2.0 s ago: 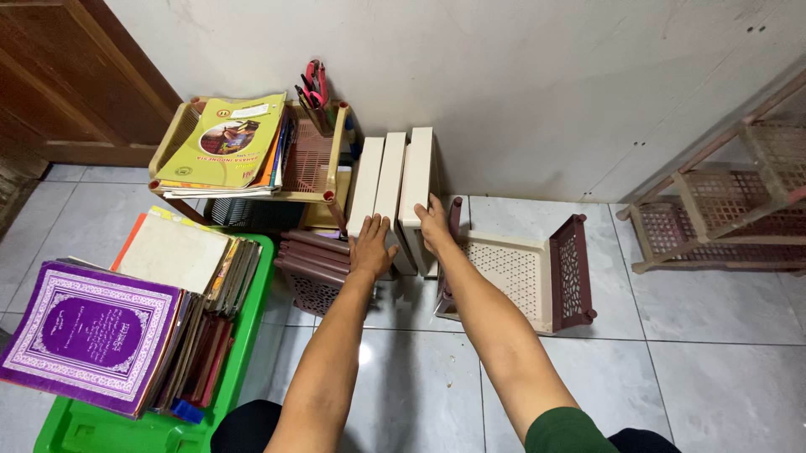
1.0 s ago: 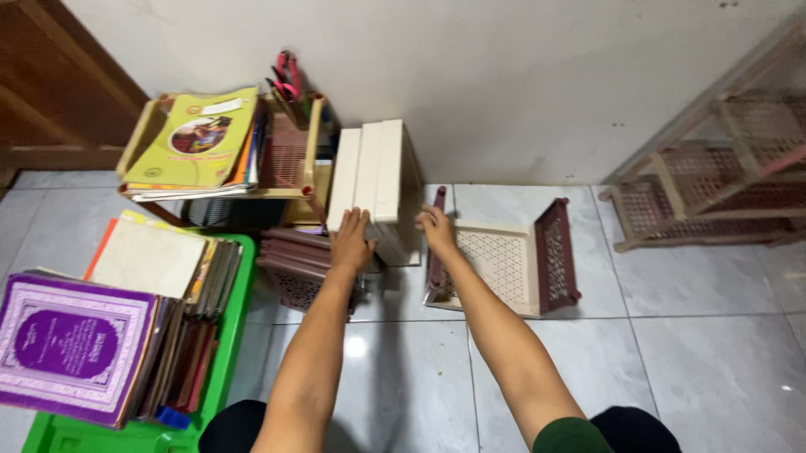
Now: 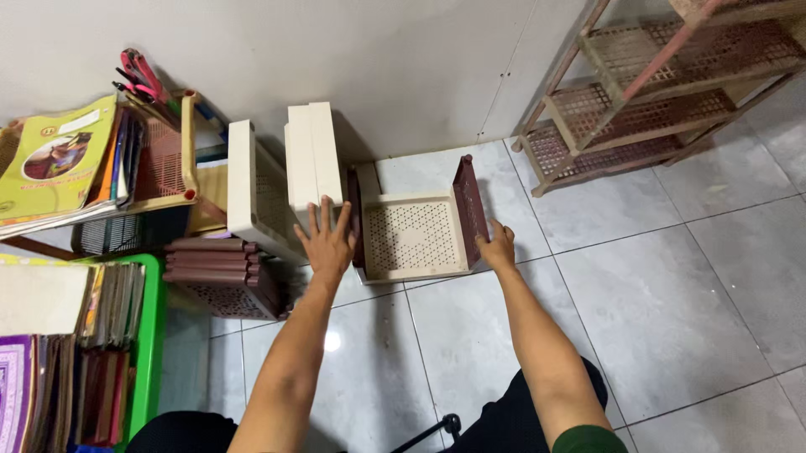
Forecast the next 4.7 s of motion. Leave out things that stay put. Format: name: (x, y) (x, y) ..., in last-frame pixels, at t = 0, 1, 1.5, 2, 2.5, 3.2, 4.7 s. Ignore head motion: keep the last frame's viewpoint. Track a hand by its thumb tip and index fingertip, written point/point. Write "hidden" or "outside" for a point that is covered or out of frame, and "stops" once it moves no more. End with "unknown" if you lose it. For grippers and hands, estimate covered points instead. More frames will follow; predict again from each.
cream perforated plastic tray: (416, 238) (413, 235) (407, 233) (405, 229) (406, 230) (405, 233) (418, 261)
cream plastic tray: (326, 161) (318, 163) (317, 163) (303, 163) (306, 165) (315, 167) (315, 167)
cream plastic tray: (302, 164) (294, 168) (293, 165) (278, 167) (282, 169) (290, 173) (290, 173)
left hand: (353, 234)/(347, 204) (359, 247)/(339, 237) (328, 217)/(301, 184) (314, 216)/(283, 191) (317, 218)/(284, 193) (360, 258)/(331, 243) (356, 245)/(342, 239)
right hand: (476, 236)/(492, 215) (473, 244)/(481, 239) (471, 244)/(480, 240) (469, 241)/(477, 237) (470, 241)/(479, 238) (467, 244)/(479, 241) (480, 195)/(508, 194)

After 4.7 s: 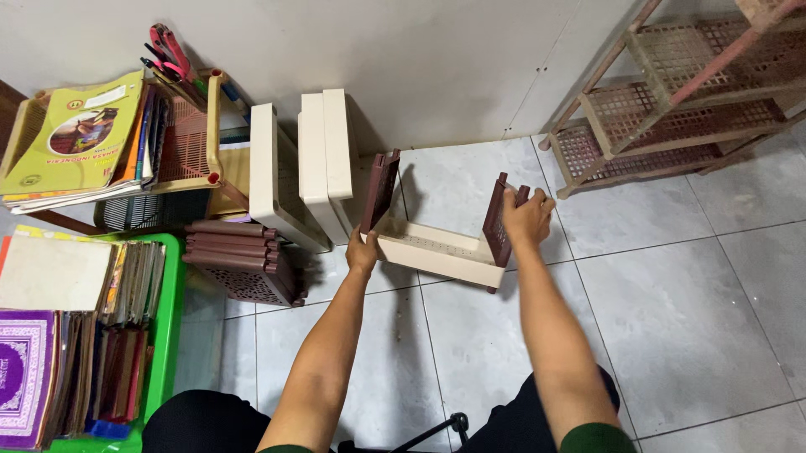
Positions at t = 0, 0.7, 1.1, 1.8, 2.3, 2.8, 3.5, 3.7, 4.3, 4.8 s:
cream perforated plastic tray: (438, 254) (458, 255) (461, 253) (442, 246) (420, 224) (397, 204) (394, 188) stops
brown lattice side panel: (500, 220) (513, 215) (514, 213) (513, 209) (506, 212) (488, 229) (463, 250) (460, 251) (452, 261) (420, 258)
brown lattice side panel: (380, 193) (386, 196) (387, 194) (392, 179) (399, 150) (413, 143) (436, 152) (440, 152) (450, 154) (450, 158)
left hand: (374, 232)/(360, 224) (384, 240)/(371, 231) (387, 237)/(374, 227) (383, 212)/(372, 207) (403, 212)/(383, 192) (451, 260)/(449, 236) (412, 261)/(416, 244) (406, 254)/(407, 239) (390, 247)/(403, 222) (391, 251)/(400, 224)
right hand: (507, 190)/(536, 191) (379, 228)/(383, 231) (382, 215)/(386, 220) (500, 234)/(518, 232) (478, 234)/(507, 230) (454, 235)/(493, 232) (422, 253)/(424, 245) (416, 251)/(418, 240) (403, 247)/(400, 234) (424, 263)/(427, 248)

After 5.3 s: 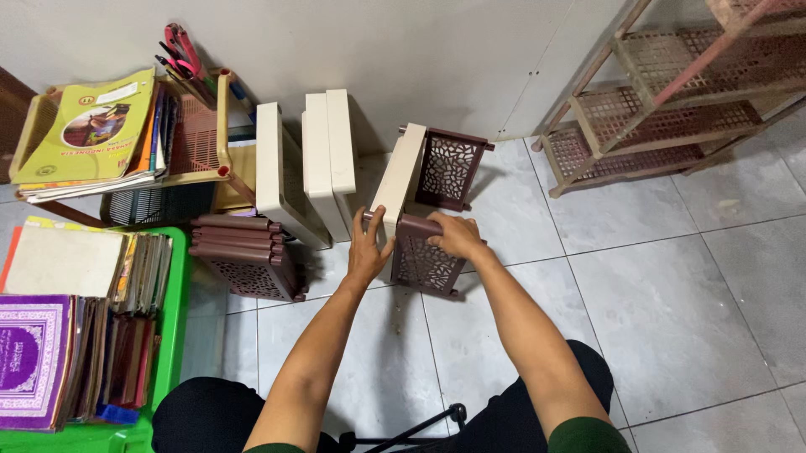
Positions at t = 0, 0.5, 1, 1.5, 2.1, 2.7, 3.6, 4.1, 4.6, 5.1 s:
cream perforated plastic tray: (398, 186) (405, 197) (406, 184) (404, 186) (394, 192) (395, 192) (391, 196) (369, 202) stops
brown lattice side panel: (428, 257) (439, 252) (447, 226) (451, 204) (441, 197) (445, 196) (458, 198) (421, 184) (285, 211) (223, 274)
brown lattice side panel: (450, 170) (464, 174) (458, 154) (443, 209) (426, 266) (425, 269) (423, 255) (412, 246) stops
left hand: (393, 239)/(382, 206) (401, 248)/(385, 204) (410, 229)/(387, 181) (412, 205)/(390, 157) (400, 225)/(393, 205) (402, 221)/(404, 206) (397, 221)/(399, 203) (347, 203)/(351, 196) (242, 201)/(249, 189) (196, 258)/(195, 244)
right hand: (429, 243)/(429, 222) (445, 222)/(442, 200) (466, 190)/(494, 163) (459, 217)/(466, 226) (454, 202)/(463, 215) (424, 259)/(457, 207) (454, 264)/(471, 213) (441, 261)/(436, 205) (338, 267)/(346, 225) (279, 237)/(278, 231)

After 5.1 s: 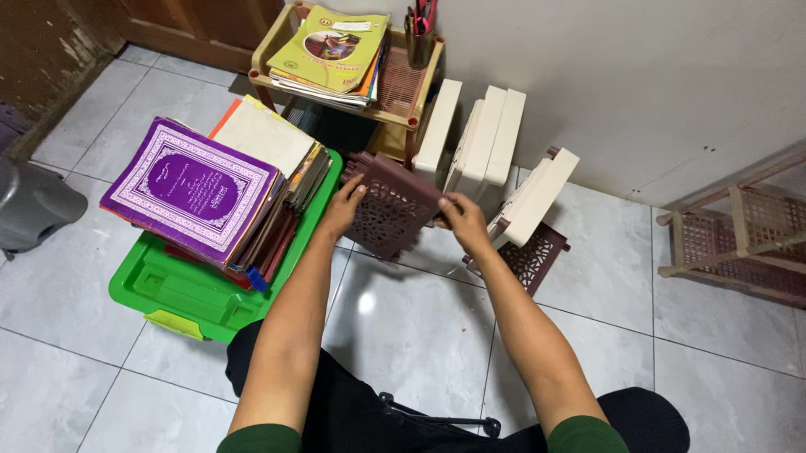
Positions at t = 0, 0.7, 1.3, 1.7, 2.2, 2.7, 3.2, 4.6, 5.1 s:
cream perforated plastic tray: (534, 201) (534, 201) (534, 201) (534, 201) (553, 204) (542, 220) (540, 233) (541, 246) (530, 247)
brown lattice side panel: (390, 209) (377, 224) stops
brown lattice side panel: (529, 259) (529, 259) (529, 259) (529, 259) (544, 259) (542, 286) (548, 293) (581, 297) (582, 275)
left hand: (364, 188)/(362, 177) (360, 193)/(344, 193) (367, 199)/(340, 193) (386, 200)/(368, 189) (525, 256)/(521, 218) (551, 231)/(549, 200) (570, 213)/(558, 184) (545, 229)/(546, 219) (547, 202)/(548, 194)
right hand: (444, 201)/(440, 197) (404, 224)/(410, 226) (410, 240)/(414, 225) (464, 271)/(458, 266) (507, 278)/(504, 274) (494, 311)/(511, 292) (496, 308)/(492, 295) (543, 242)/(545, 233) (584, 219)/(600, 212)

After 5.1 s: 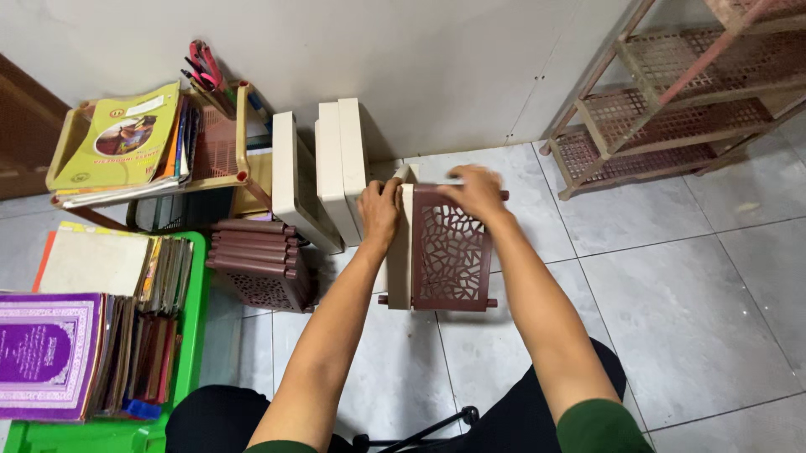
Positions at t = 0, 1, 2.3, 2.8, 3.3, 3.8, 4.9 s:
cream perforated plastic tray: (401, 242) (393, 237) (394, 212) (385, 212) (387, 209) (375, 214) (375, 214)
brown lattice side panel: (452, 248) (470, 222) (457, 230) (460, 228) (454, 226) (408, 236) (259, 311)
left hand: (401, 190)/(399, 181) (411, 182)/(403, 171) (411, 233)/(384, 190) (397, 211)/(378, 183) (407, 218)/(385, 187) (371, 198)/(361, 167) (266, 280)/(261, 260)
right hand: (441, 190)/(453, 176) (509, 167)/(501, 177) (486, 184)/(486, 187) (485, 185)/(486, 189) (476, 179)/(479, 181) (398, 172)/(403, 167) (302, 279)/(303, 265)

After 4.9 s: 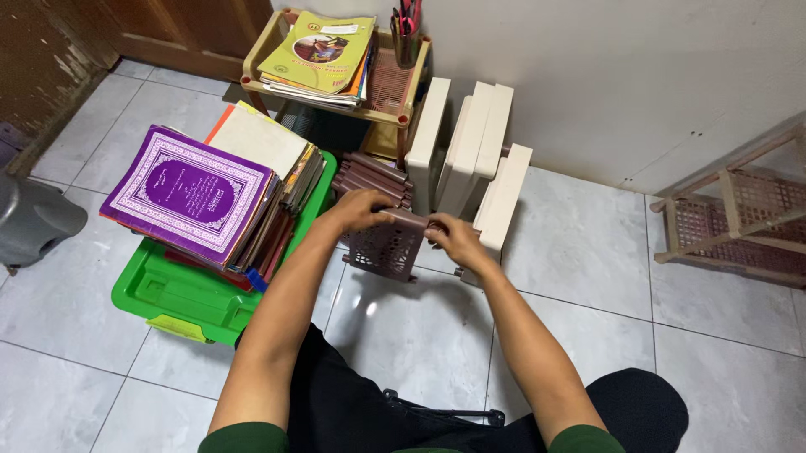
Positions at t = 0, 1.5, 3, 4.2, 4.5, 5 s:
cream perforated plastic tray: (500, 204) (500, 204) (516, 218) (549, 203) (546, 207) (558, 191)
brown lattice side panel: (385, 244) (362, 211) (385, 244) stops
left hand: (393, 221)/(392, 203) (364, 225)/(365, 202) (491, 245)/(488, 242) (534, 203)/(512, 165) (469, 187)/(467, 158) (464, 121)/(448, 114)
right hand: (426, 233)/(428, 222) (399, 233)/(399, 230) (508, 241)/(510, 242) (531, 259)/(549, 242) (622, 226)/(656, 210) (658, 240)/(668, 215)

